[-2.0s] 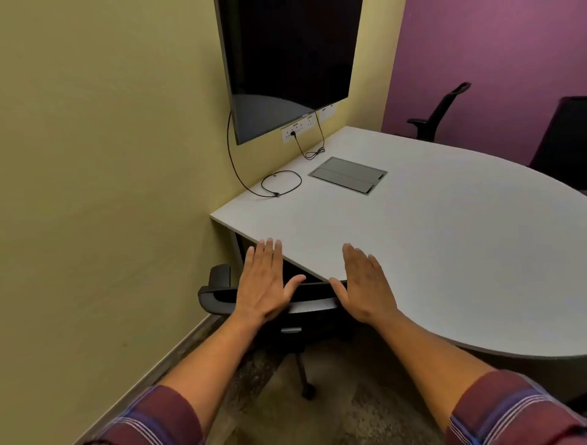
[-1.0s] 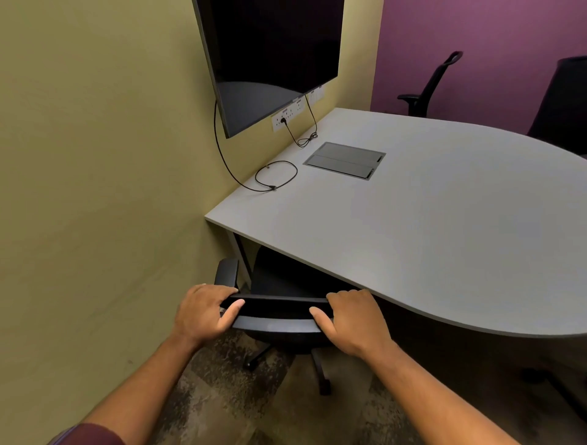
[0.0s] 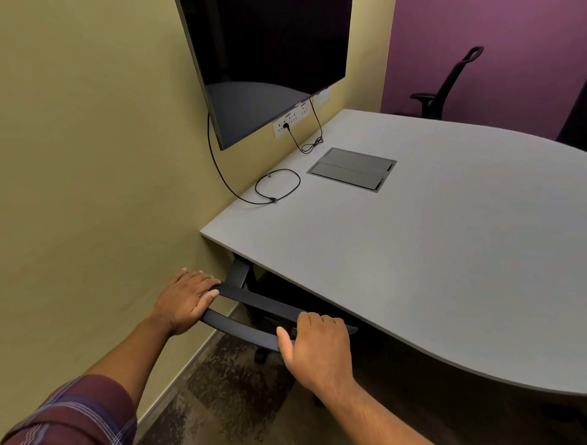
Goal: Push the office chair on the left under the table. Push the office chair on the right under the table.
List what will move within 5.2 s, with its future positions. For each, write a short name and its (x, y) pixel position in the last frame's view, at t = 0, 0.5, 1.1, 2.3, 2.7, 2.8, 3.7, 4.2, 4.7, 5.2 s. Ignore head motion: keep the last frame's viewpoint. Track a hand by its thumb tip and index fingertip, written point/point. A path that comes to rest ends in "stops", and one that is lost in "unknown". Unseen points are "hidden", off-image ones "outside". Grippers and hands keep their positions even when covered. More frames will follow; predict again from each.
black mesh-back office chair: (261, 317) (256, 295) (251, 281) (286, 303) stops
left hand: (213, 289)/(215, 285) (214, 263)/(218, 262) (216, 250)/(219, 248) (383, 285)/(387, 261) outside outside outside outside outside outside
right hand: (281, 327)/(306, 339) (270, 303)/(292, 313) (263, 289)/(284, 297) (447, 332)/(501, 325) outside outside unknown

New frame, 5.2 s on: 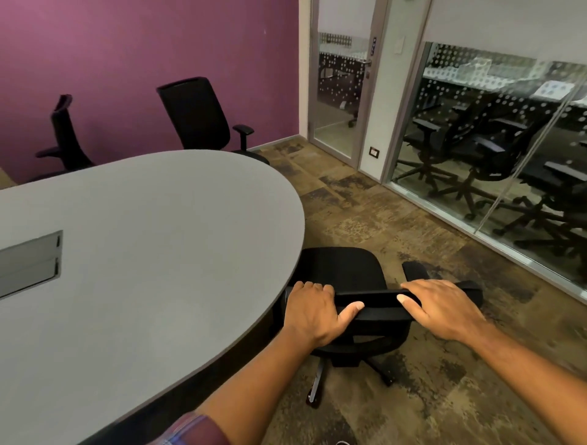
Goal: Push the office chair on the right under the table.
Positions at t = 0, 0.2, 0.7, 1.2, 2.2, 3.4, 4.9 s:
black mesh-back office chair: (358, 321) (355, 339) (328, 355) (316, 348) (294, 349) (295, 335) (306, 333)
left hand: (363, 300)/(324, 306) (351, 326)/(312, 336) (306, 362)/(269, 380) (328, 387)/(277, 401) (283, 373)/(249, 383) (294, 339)/(264, 357) (312, 341)/(286, 340)
right hand: (402, 292)/(404, 285) (393, 312)/(394, 301) (355, 342)/(357, 323) (351, 326)/(346, 311) (323, 323)/(320, 309) (322, 289)/(322, 285) (343, 294)/(340, 285)

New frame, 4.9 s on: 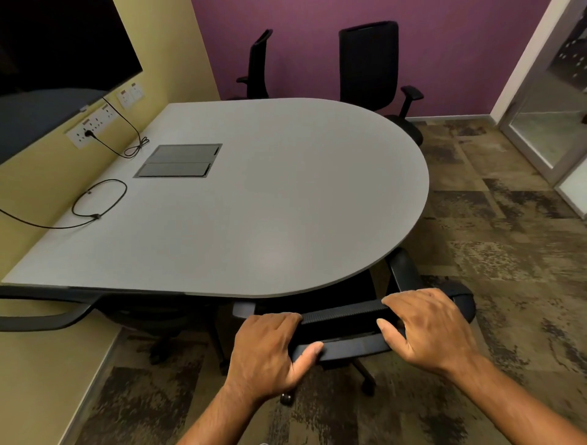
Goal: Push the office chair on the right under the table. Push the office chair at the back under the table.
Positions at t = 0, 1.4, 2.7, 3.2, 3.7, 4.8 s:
black mesh-back office chair: (335, 330) (336, 336) (419, 369) (419, 374) (423, 360) (423, 360)
left hand: (317, 343)/(299, 324) (323, 346)/(298, 329) (371, 338)/(330, 329) (378, 332)/(329, 309) (409, 246)/(353, 214) (518, 142)/(479, 114)
right hand: (385, 322)/(392, 311) (384, 323)/(387, 302) (416, 305)/(431, 304) (415, 307)/(409, 278) (434, 234)/(436, 190) (561, 142)/outside

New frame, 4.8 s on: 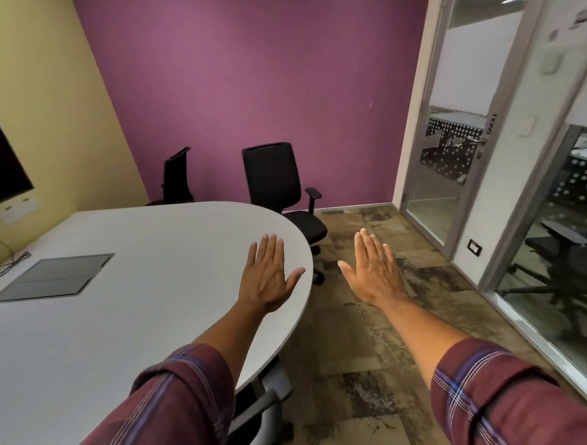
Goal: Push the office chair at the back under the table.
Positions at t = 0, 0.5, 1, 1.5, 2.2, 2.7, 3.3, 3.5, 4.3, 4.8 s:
left hand: (304, 265)/(281, 237) (355, 234)/(333, 216) (359, 210)/(343, 198) (350, 183)/(337, 176) (348, 163)/(335, 158) (333, 156)/(321, 153) (318, 143)/(307, 140) (310, 138)/(298, 135) (270, 129)/(257, 130) (256, 131)/(244, 135)
right hand: (345, 260)/(363, 232) (399, 233)/(414, 212) (389, 210)/(400, 194) (371, 188)/(380, 176) (360, 163)/(364, 156) (344, 155)/(347, 148) (321, 141)/(322, 136) (311, 139)/(311, 133) (269, 129)/(262, 124) (248, 134)/(237, 129)

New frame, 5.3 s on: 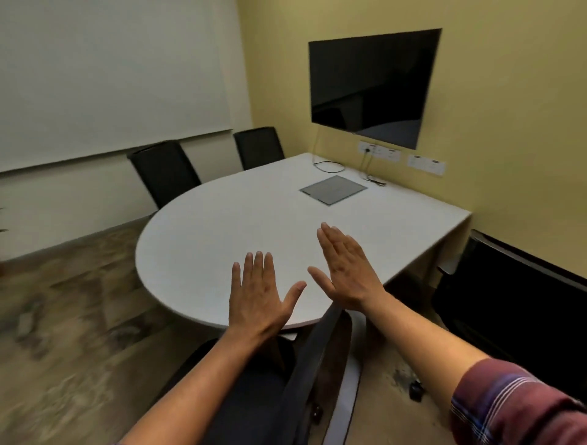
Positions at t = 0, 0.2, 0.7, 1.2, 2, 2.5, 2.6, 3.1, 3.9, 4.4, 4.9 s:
black mesh-back office chair: (289, 390) (289, 390) (289, 390) (289, 390) (308, 428) (353, 430) (366, 420) (398, 388) (410, 330) (405, 300) (399, 283)
left hand: (300, 283)/(265, 250) (290, 286)/(246, 261) (256, 290)/(207, 276) (284, 343)/(211, 352) (335, 430)/outside (393, 442)/outside (402, 437)/outside (424, 382)/(378, 401) (405, 302)/(373, 329) (376, 278)/(351, 302) (359, 263)/(337, 286)
right hand: (312, 266)/(323, 229) (305, 263)/(309, 228) (276, 272)/(272, 241) (308, 307)/(280, 286) (361, 358)/(347, 348) (416, 373)/(398, 363) (427, 373)/(405, 362) (454, 343)/(430, 330) (430, 282)/(417, 278) (409, 262)/(406, 265) (397, 252)/(392, 255)

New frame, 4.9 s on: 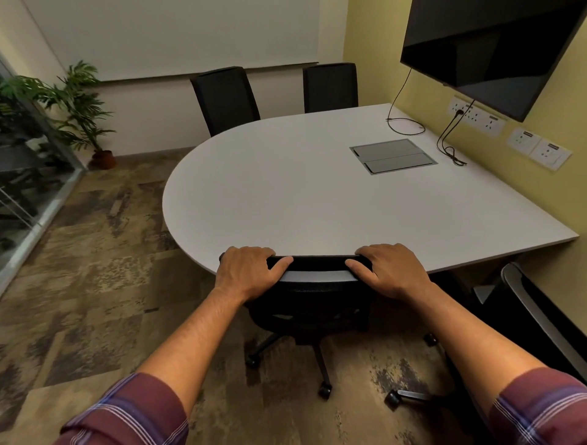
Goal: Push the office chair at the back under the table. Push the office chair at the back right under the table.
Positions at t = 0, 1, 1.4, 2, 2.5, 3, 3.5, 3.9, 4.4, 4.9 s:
black mesh-back office chair: (310, 298) (302, 305) (535, 290) stops
black mesh-back office chair: (537, 330) (537, 330) (537, 330) (537, 330) outside outside outside outside outside outside
left hand: (291, 256)/(269, 270) (294, 262)/(280, 253) (345, 257)/(332, 232) (560, 326)/(542, 277) outside/(555, 330) outside/(540, 325) outside/(547, 348) outside/(552, 367) outside/(552, 367) outside/(536, 331)
right hand: (348, 258)/(361, 258) (352, 260)/(368, 237) (396, 272)/(437, 246) outside outside outside outside outside outside outside

